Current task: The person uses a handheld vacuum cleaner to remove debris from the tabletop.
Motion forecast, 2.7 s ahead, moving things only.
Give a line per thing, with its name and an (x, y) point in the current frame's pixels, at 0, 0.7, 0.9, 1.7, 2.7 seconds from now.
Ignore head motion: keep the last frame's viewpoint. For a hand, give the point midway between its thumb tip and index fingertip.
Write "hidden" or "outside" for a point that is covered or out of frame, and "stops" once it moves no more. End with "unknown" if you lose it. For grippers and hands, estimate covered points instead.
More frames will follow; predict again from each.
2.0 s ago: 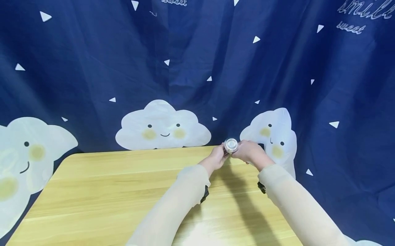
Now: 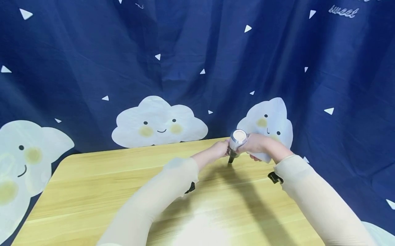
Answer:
white handheld vacuum cleaner: (238, 142) (231, 146) (227, 147) (206, 155) (192, 160)
left hand: (231, 144) (222, 148) (216, 150) (194, 156) (177, 162)
right hand: (240, 152) (235, 157) (230, 159) (204, 168) (188, 170)

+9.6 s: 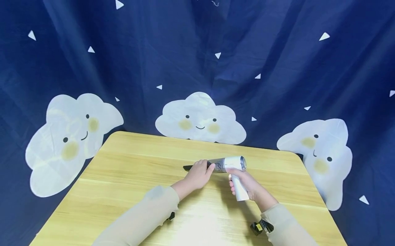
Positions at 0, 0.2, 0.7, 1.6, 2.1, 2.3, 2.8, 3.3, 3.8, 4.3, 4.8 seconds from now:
white handheld vacuum cleaner: (228, 165) (228, 166) (226, 167) (224, 167) (223, 167) (224, 167) (222, 168) stops
left hand: (210, 164) (210, 164) (208, 166) (206, 166) (206, 167) (206, 166) (204, 168) (202, 168) (201, 169) (198, 170) (197, 167)
right hand: (228, 175) (228, 176) (226, 177) (224, 178) (223, 177) (223, 174) (226, 175) (226, 177) (227, 178) (227, 179) (234, 171)

